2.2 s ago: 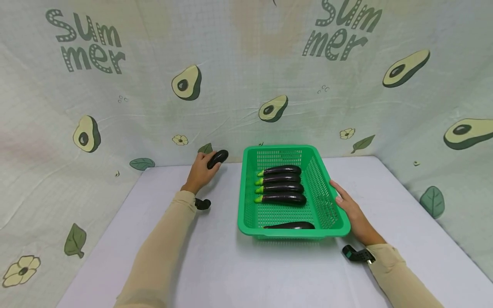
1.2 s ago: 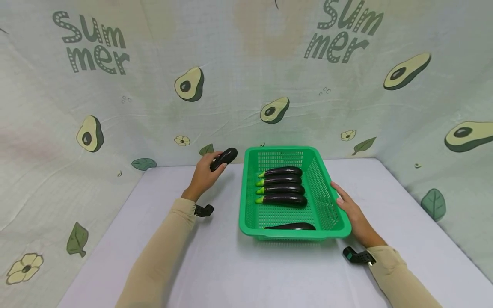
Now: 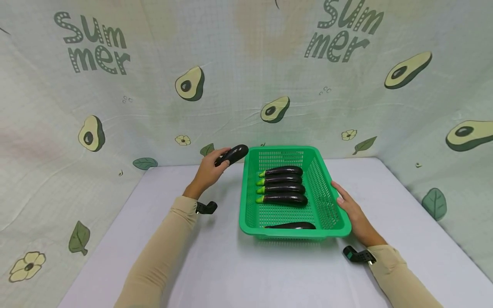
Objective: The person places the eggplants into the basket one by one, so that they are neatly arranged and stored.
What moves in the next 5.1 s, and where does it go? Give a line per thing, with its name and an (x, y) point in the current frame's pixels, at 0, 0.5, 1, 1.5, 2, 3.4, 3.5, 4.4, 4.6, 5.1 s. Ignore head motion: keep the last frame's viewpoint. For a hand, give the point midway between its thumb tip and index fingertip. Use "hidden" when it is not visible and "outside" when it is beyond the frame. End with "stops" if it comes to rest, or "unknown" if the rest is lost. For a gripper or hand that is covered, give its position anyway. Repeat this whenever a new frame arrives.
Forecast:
dark purple eggplant: (230, 157) (232, 157) (238, 159) (248, 161) (258, 160) (281, 171) (282, 171) (289, 179) (291, 182) (294, 191)
left hand: (229, 155) (234, 157) (240, 159) (250, 161) (260, 161) (283, 171) (284, 172) (291, 180) (294, 181) (298, 191)

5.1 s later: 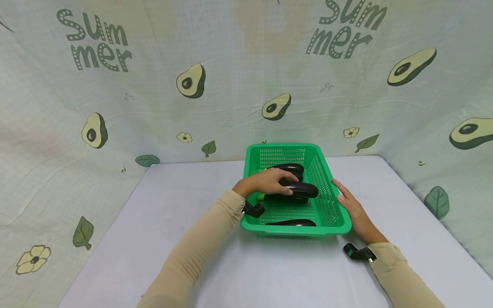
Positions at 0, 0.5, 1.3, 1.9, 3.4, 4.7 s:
dark purple eggplant: (294, 188) (294, 194) (291, 202) (290, 203) (286, 208) (286, 208)
left hand: (299, 189) (299, 196) (297, 205) (295, 205) (291, 190) (236, 178)

